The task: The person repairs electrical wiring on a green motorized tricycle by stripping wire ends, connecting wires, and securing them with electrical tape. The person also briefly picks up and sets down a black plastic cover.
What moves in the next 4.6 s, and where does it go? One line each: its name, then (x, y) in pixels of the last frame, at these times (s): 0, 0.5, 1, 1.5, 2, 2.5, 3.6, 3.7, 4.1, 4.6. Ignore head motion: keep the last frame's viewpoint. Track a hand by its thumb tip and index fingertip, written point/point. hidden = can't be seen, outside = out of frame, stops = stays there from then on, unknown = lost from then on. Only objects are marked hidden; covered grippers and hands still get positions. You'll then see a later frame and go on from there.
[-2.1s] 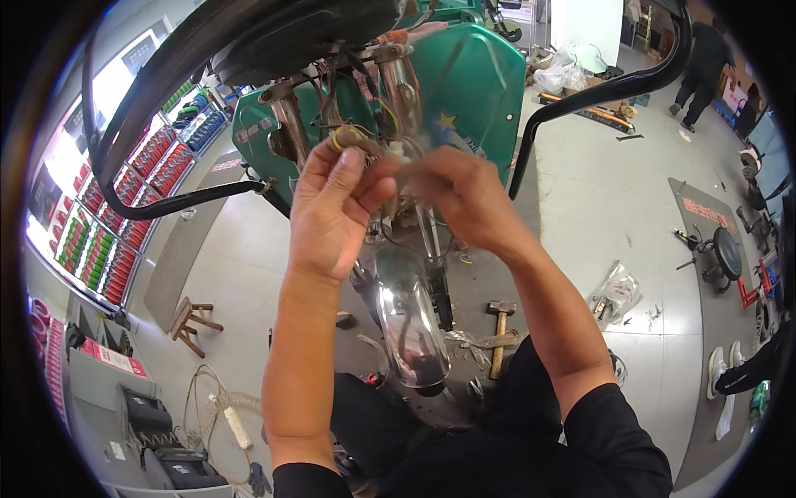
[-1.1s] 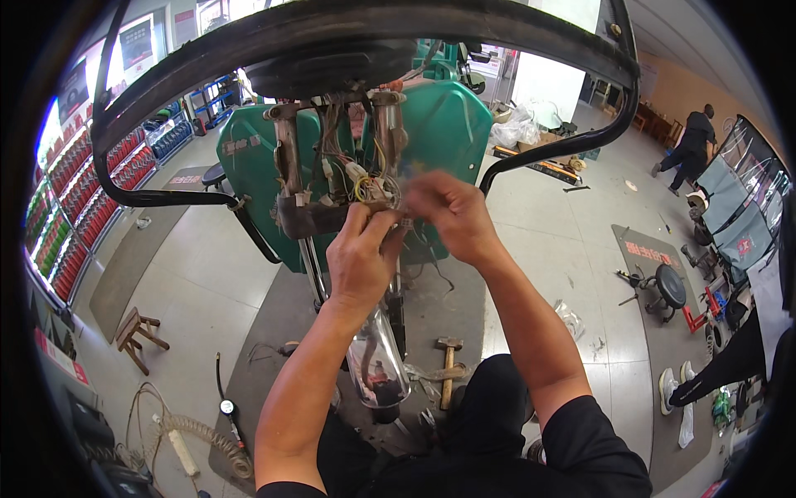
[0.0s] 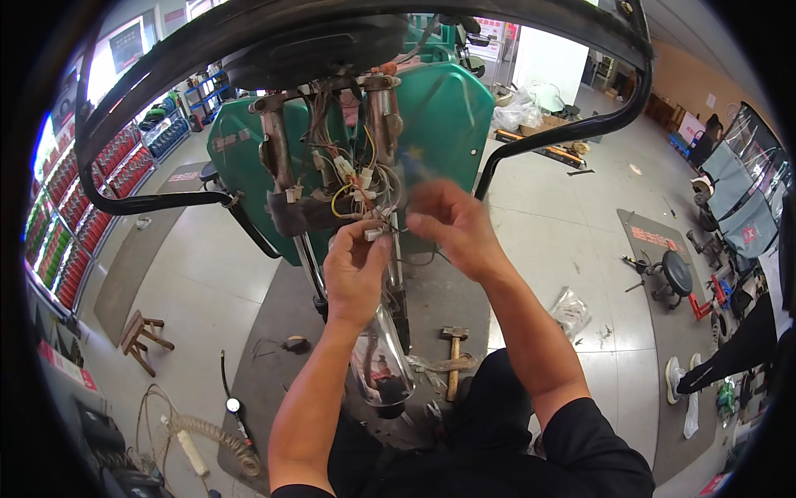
multicolored wiring harness with white connectors: (368, 199) (357, 208) (358, 205) (364, 205) (363, 205) (370, 208) (365, 217) (364, 219) (364, 222) (362, 216)
left hand: (386, 241)/(378, 225) (353, 252)/(363, 238) (379, 254)/(367, 237) (343, 254)/(342, 267) (367, 246)/(369, 236) (383, 251)/(382, 253) (353, 274)/(361, 266) (348, 280)/(357, 270) (343, 286)/(351, 279) (364, 297)/(374, 290)
right hand: (409, 219)/(410, 205) (388, 237)/(379, 210) (390, 235)/(385, 222) (413, 215)/(413, 203) (412, 222)/(409, 210) (420, 215)/(414, 201) (404, 273)/(408, 216) (412, 276)/(414, 223) (398, 304)/(390, 267) (424, 344)/(403, 312)

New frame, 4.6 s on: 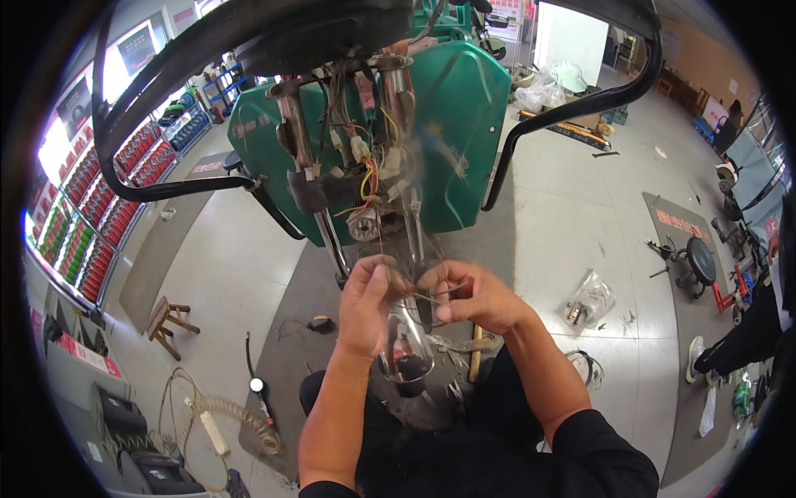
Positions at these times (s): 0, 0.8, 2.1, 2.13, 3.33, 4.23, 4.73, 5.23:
multicolored wiring harness with white connectors: (381, 189) (396, 177) (397, 178) (397, 178) (395, 175) (386, 178) (394, 181) (380, 187)
left hand: (383, 270)/(393, 263) (473, 312)/(468, 293) (419, 226)/(425, 225) (422, 226)/(428, 225) (382, 198)/(376, 194) (352, 189)/(348, 189) (372, 229)/(352, 222) (388, 250)/(392, 251)
right hand: (441, 317)/(422, 285) (509, 275)/(479, 259) (465, 264)/(463, 243) (452, 263)/(448, 242) (426, 236)/(429, 224) (455, 227)/(452, 228) (506, 234)/(496, 218) (464, 241)/(457, 232)

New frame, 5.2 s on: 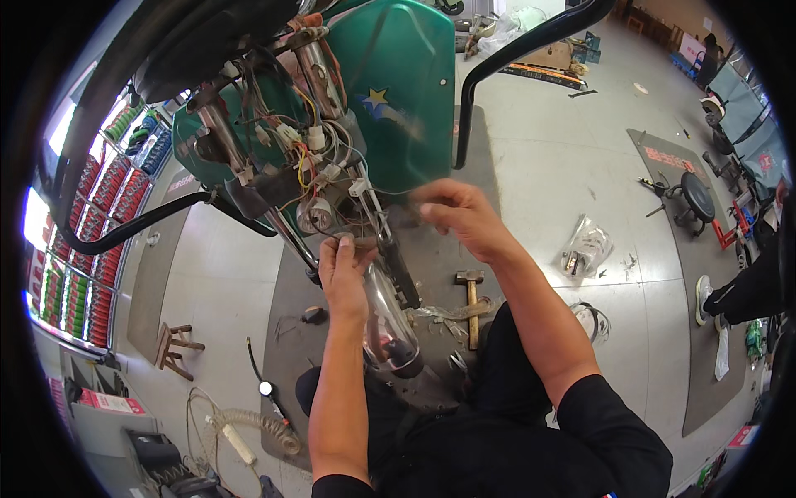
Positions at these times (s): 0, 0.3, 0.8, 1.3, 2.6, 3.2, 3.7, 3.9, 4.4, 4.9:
multicolored wiring harness with white connectors: (321, 172) (319, 171) (319, 174) (319, 172) (319, 171) (318, 177) (319, 175) (315, 174) (307, 171) (299, 177)
left hand: (344, 237)/(350, 237) (335, 250)/(342, 248) (333, 250)/(342, 248) (308, 259)/(308, 250) (322, 255)/(328, 250) (313, 267)/(321, 262) (295, 251)/(300, 241) (289, 222)/(274, 209) (288, 186)/(285, 189) (266, 211)/(267, 200)
right hand: (423, 212)/(414, 203) (389, 230)/(381, 225) (390, 266)/(390, 254) (401, 254)/(404, 251) (389, 272)/(390, 272) (389, 281)/(386, 279) (389, 284)/(385, 276) (392, 283)/(389, 272) (394, 278)/(391, 266) (392, 275)/(389, 264)

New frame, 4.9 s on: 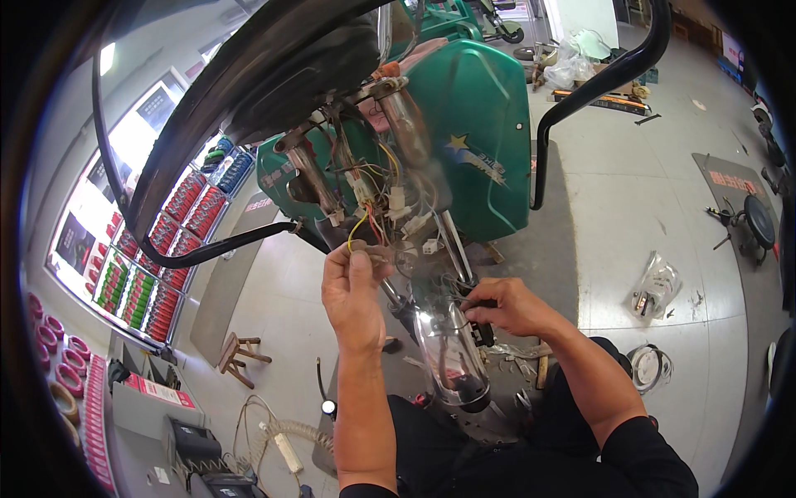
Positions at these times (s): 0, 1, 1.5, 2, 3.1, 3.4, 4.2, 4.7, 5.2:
multicolored wiring harness with white connectors: (388, 224) (389, 224) (392, 222) (393, 221) (394, 219) (399, 224) (417, 222) (412, 219) (400, 223)
left hand: (359, 256)/(359, 245) (368, 256)/(361, 242) (373, 249)/(365, 237) (372, 249)/(372, 238) (369, 248)/(373, 239) (384, 253)/(392, 247) (414, 263)/(419, 259) (406, 265)/(414, 263) (387, 262)/(395, 259)
right hand: (471, 318)/(469, 307) (485, 291)/(482, 270) (484, 276)/(484, 255) (479, 280)/(478, 258) (474, 281)/(477, 273) (480, 276)/(480, 269) (498, 255)/(496, 253) (504, 250)/(502, 249) (502, 246)/(502, 245)

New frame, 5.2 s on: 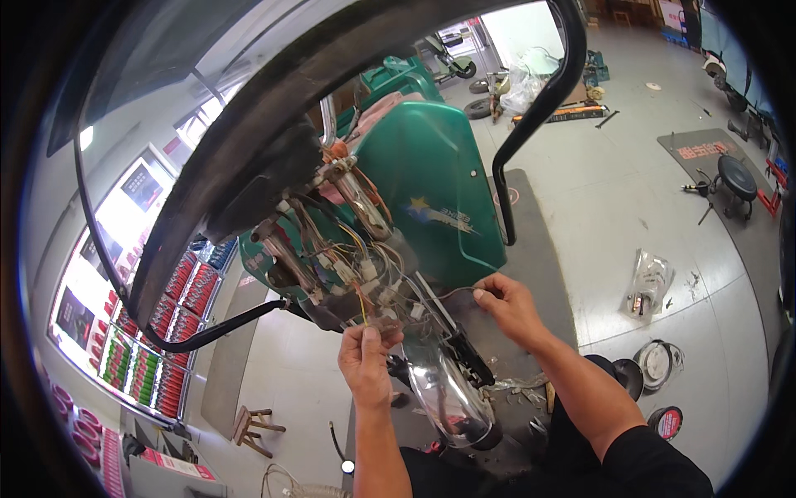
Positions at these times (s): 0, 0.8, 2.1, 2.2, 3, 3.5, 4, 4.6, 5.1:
multicolored wiring harness with white connectors: (376, 293) (373, 290) (360, 290) (361, 291) (358, 292) (364, 290) stops
left hand: (368, 330)/(375, 327) (348, 326)/(353, 315) (314, 314)/(323, 313) (314, 314)/(322, 313) (320, 318)/(326, 327) (326, 316)/(332, 320) (346, 354)/(363, 349) (474, 340)/(471, 336) (469, 349)/(473, 346)
right hand: (476, 293)/(476, 292) (479, 292)/(479, 293) (476, 295)/(476, 296) (477, 295)/(477, 296) (474, 296)/(474, 297) (472, 300)/(469, 300) (469, 307)/(463, 312) (466, 319)/(461, 325) (462, 326)/(461, 334)

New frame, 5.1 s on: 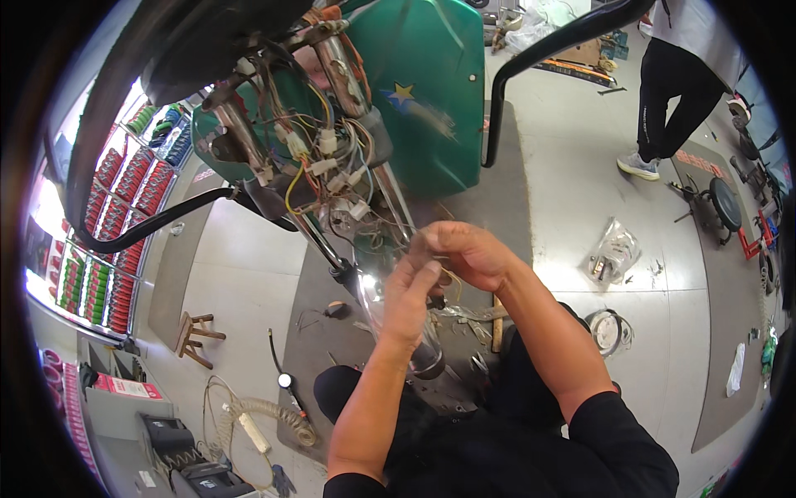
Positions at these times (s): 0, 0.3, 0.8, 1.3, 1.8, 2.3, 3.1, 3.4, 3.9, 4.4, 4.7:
multicolored wiring harness with white connectors: (325, 181) (330, 177) (331, 177) (331, 177) (322, 176) (324, 177) (336, 177) (337, 174) (329, 170) (333, 169) (335, 155)
left hand: (432, 264)/(436, 262) (396, 253)/(403, 253) (368, 221)/(375, 214) (341, 207)/(344, 198) (338, 198)/(334, 200) (339, 199)/(335, 203) (370, 207)/(360, 208) (361, 212)/(361, 204) (437, 240)/(424, 206) (391, 235)/(379, 215) (300, 175)/(339, 177)
right hand: (430, 234)/(427, 244) (425, 246)/(429, 252) (415, 261)/(417, 264) (358, 192)/(371, 198) (365, 179)/(372, 184) (383, 173)/(379, 173) (386, 187)/(380, 172) (382, 196)/(379, 180) (381, 197)/(386, 188) (405, 166)/(405, 170) (420, 155)/(418, 160)

